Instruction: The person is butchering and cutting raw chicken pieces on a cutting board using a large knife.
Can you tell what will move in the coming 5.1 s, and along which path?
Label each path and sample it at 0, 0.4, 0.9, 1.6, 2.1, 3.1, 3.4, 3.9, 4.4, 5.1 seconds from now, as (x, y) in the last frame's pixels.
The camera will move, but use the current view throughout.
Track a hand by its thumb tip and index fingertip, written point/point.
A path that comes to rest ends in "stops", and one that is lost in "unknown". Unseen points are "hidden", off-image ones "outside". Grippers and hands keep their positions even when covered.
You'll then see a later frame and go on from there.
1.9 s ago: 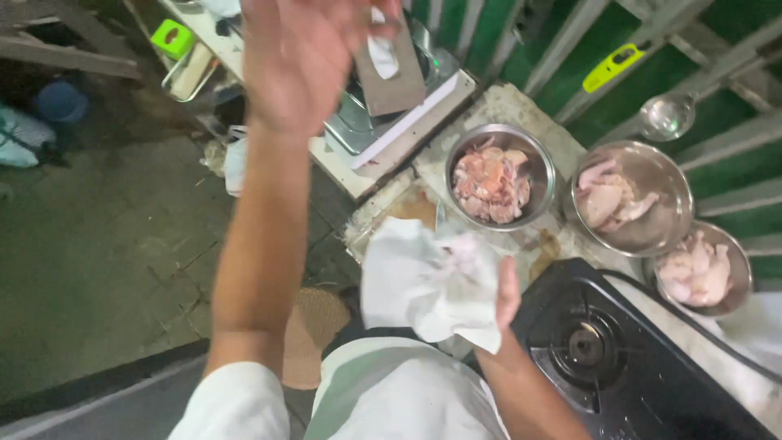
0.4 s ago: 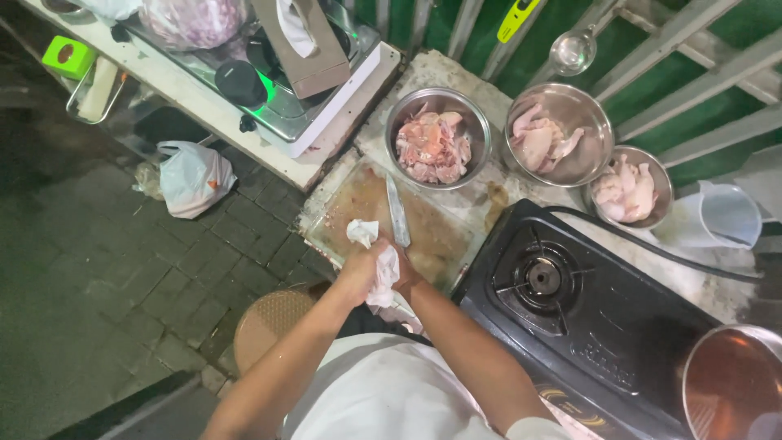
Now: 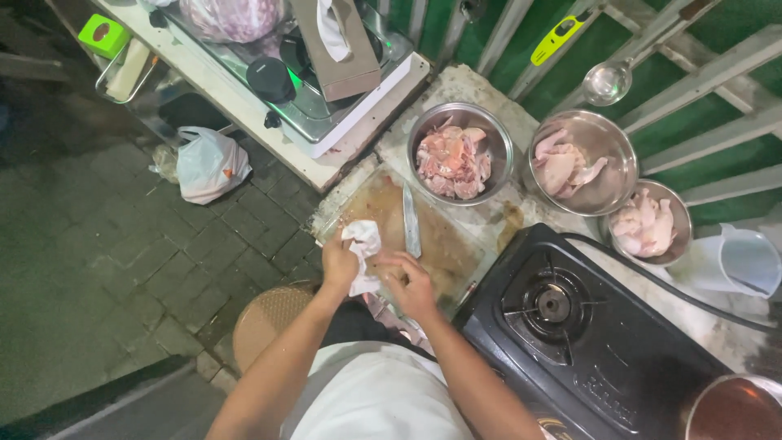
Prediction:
white paper tissue: (362, 253) (372, 229) (387, 215) (387, 191) (393, 147) (380, 140) stops
small raw chicken scrap: hidden hidden hidden hidden hidden (433, 174) (436, 165) (520, 124) (547, 145) (555, 173)
left hand: (352, 237)/(355, 232) (374, 208)/(374, 230) (388, 216)/(391, 200) (388, 180)/(395, 173) (393, 136)/(393, 134) (450, 139)/(458, 138) (458, 125)/(460, 122) (572, 51)/(577, 49) (586, 94)/(584, 83) (348, 205)/(342, 210)
right hand: (381, 274)/(382, 256) (404, 239)/(381, 231) (392, 212)/(383, 222) (392, 170)/(393, 175) (424, 201)/(420, 202) (474, 219)/(470, 223) (477, 220)/(472, 220) (489, 230)/(483, 232) (521, 229)/(514, 231) (587, 170)/(591, 173)

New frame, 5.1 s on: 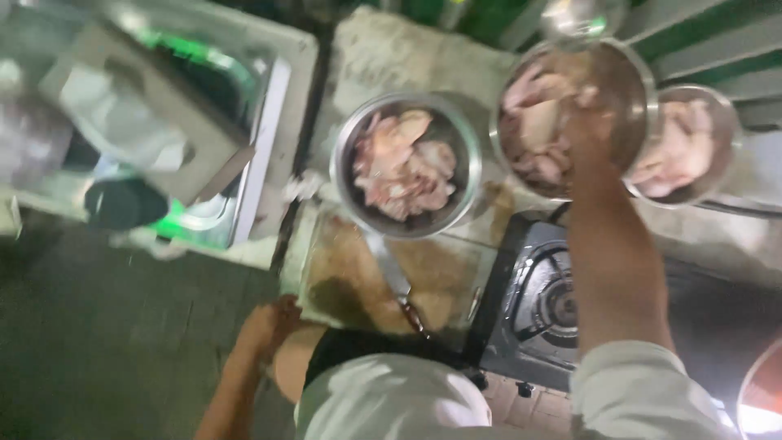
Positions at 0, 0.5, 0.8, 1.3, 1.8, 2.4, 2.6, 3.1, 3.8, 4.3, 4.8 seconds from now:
large knife with brown handle: (396, 281) (396, 281) (396, 281) (396, 281) (396, 281) (396, 281) (396, 281) (396, 281) (385, 274) (430, 346) (435, 360)
whole raw chicken: (545, 120) (507, 190) (477, 244) (411, 367) (424, 393) (427, 416) (411, 402) (352, 316) (338, 333) (301, 390) (301, 390)
small raw chicken scrap: (533, 131) (547, 153) (547, 153) (547, 153) (547, 153) (547, 153) (547, 153) (547, 153) hidden hidden hidden
left hand: (298, 310)/(296, 309) (283, 342)/(284, 339) (295, 363)/(297, 360) (331, 335)/(329, 332) (345, 334)/(333, 333) (252, 335)/(257, 332) (299, 334)/(295, 323) (352, 337)/(338, 303) (341, 343)/(335, 308) outside outside/(318, 439)

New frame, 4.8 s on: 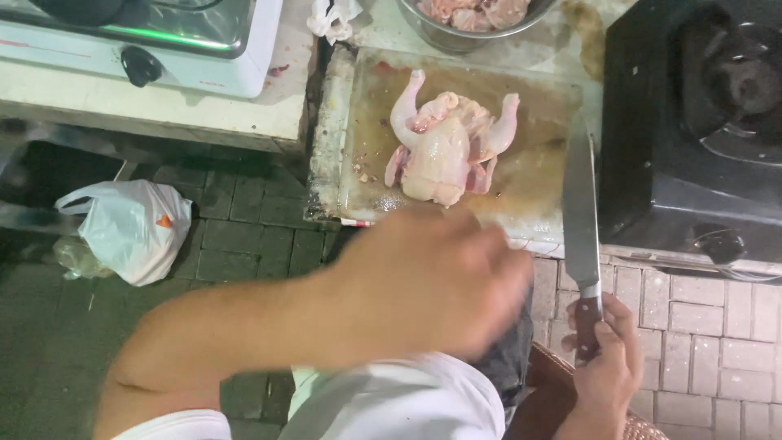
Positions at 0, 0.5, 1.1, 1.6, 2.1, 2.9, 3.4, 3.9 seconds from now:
large knife with brown handle: (583, 238) (521, 206) (495, 195) (488, 202) (470, 202) (472, 182) (476, 195) (481, 203)
whole raw chicken: (445, 147) (451, 143) (454, 147) (458, 141) (453, 141) (473, 146) (484, 142) (480, 151)
left hand: (483, 261)/(490, 263) (460, 138)/(440, 144) (443, 140)/(446, 132) (445, 138)/(442, 152) (446, 140)/(438, 154) (472, 156)/(453, 166) (479, 172)/(456, 178) (470, 175)/(465, 176)
right hand: (597, 329)/(590, 301) (505, 293)/(518, 287) (497, 277)/(517, 239) (492, 286)/(507, 248) (488, 290)/(497, 250) (496, 262)/(499, 211) (502, 282)/(508, 232) (502, 287)/(507, 239)

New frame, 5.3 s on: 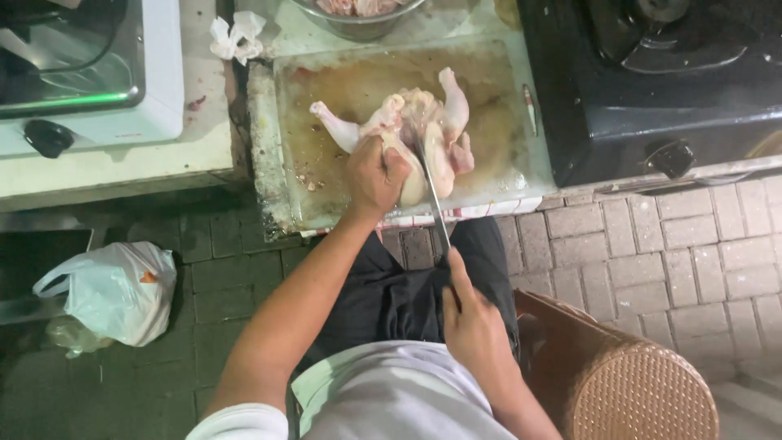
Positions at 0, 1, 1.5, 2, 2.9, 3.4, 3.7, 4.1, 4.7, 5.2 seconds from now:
large knife with brown handle: (436, 208) (441, 197) (449, 199) (500, 179) (438, 191) (396, 127) (317, 94) (314, 104) (340, 116) (432, 159)
whole raw chicken: (409, 142) (409, 128) (408, 134) (446, 141) (367, 135) (364, 128) (366, 132) (364, 129) (373, 133) (373, 128)
left hand: (391, 143)/(389, 157) (418, 202)/(411, 159) (386, 179)/(392, 170) (432, 157)/(441, 138) (334, 125)/(339, 118) (351, 136)/(315, 104) (349, 143)/(320, 114) (347, 140)/(323, 114) (349, 136)/(329, 116) (345, 141)/(321, 132)
right hand: (446, 286)/(450, 240) (467, 275)/(471, 233) (475, 270)/(479, 229) (512, 269)/(524, 220) (481, 268)/(475, 220) (450, 189)/(433, 145) (394, 136)/(365, 106) (392, 133)/(358, 108) (407, 144)/(374, 121) (510, 231)/(491, 199)

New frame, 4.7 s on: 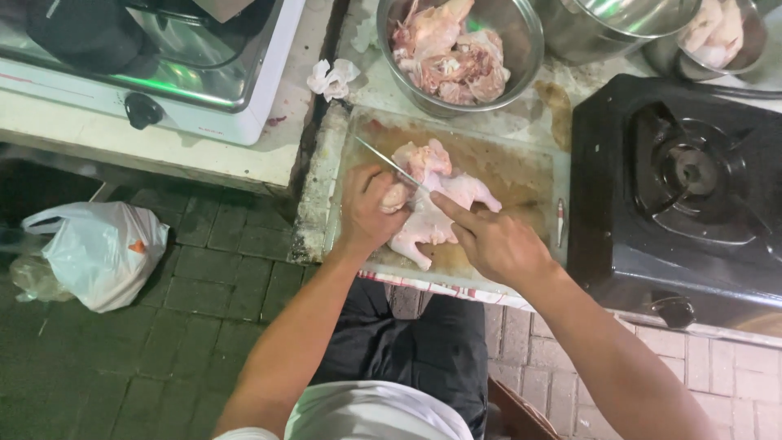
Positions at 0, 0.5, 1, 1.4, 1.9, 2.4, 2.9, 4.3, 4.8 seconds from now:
large knife with brown handle: (409, 178) (475, 243) (517, 308) (504, 307) (506, 302) (512, 308) (503, 300) (468, 202) (443, 194)
whole raw chicken: (428, 199) (426, 193) (419, 200) (432, 199) (460, 220) (456, 207) (459, 210) (448, 211) (447, 204)
left hand: (404, 193)/(396, 173) (397, 196)/(382, 182) (434, 188)/(387, 170) (433, 194)/(423, 164) (452, 192)/(465, 181) (443, 185)/(439, 150) (441, 185)/(444, 178) (436, 204)/(429, 192) (436, 205)/(429, 192)
right hand: (459, 223)/(437, 193) (525, 330)/(517, 295) (521, 393)/(533, 355) (504, 388)/(517, 350) (496, 377)/(514, 342) (500, 383)/(522, 348) (491, 375)/(512, 340) (486, 276)/(486, 235) (465, 232)/(447, 197)

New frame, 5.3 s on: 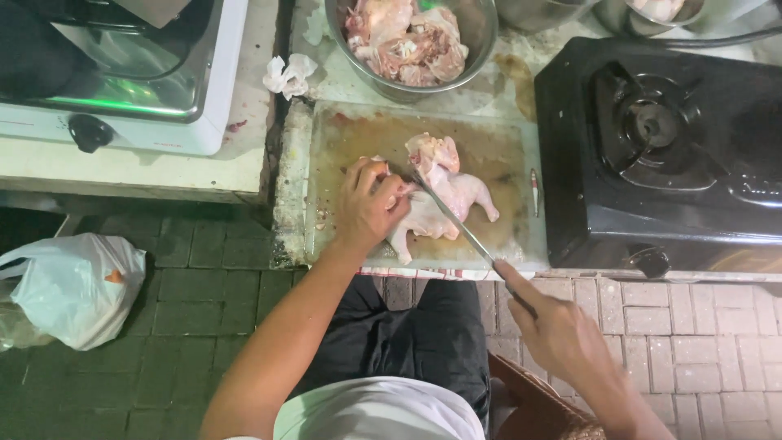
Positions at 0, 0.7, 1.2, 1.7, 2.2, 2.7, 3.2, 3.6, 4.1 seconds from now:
large knife with brown handle: (467, 235) (514, 279) (490, 257) (526, 265) (513, 266) (520, 270) (499, 268) (498, 269) (502, 235)
whole raw chicken: (428, 196) (426, 193) (422, 198) (412, 196) (415, 185) (428, 168) (422, 176) (418, 176) (414, 169)
left hand: (404, 190)/(397, 184) (423, 234)/(404, 193) (439, 230)/(398, 183) (420, 234)/(378, 199) (403, 215)/(390, 187) (391, 148)/(392, 160) (401, 210)/(404, 165) (403, 212)/(395, 176) (414, 203)/(404, 189)
right hand: (514, 303)/(503, 257) (542, 359)/(545, 315) (517, 337)/(519, 297) (537, 346)/(544, 308) (527, 348)/(533, 311) (526, 348)/(532, 313) (509, 348)/(516, 311) (507, 346)/(513, 310) (508, 318)/(518, 281)

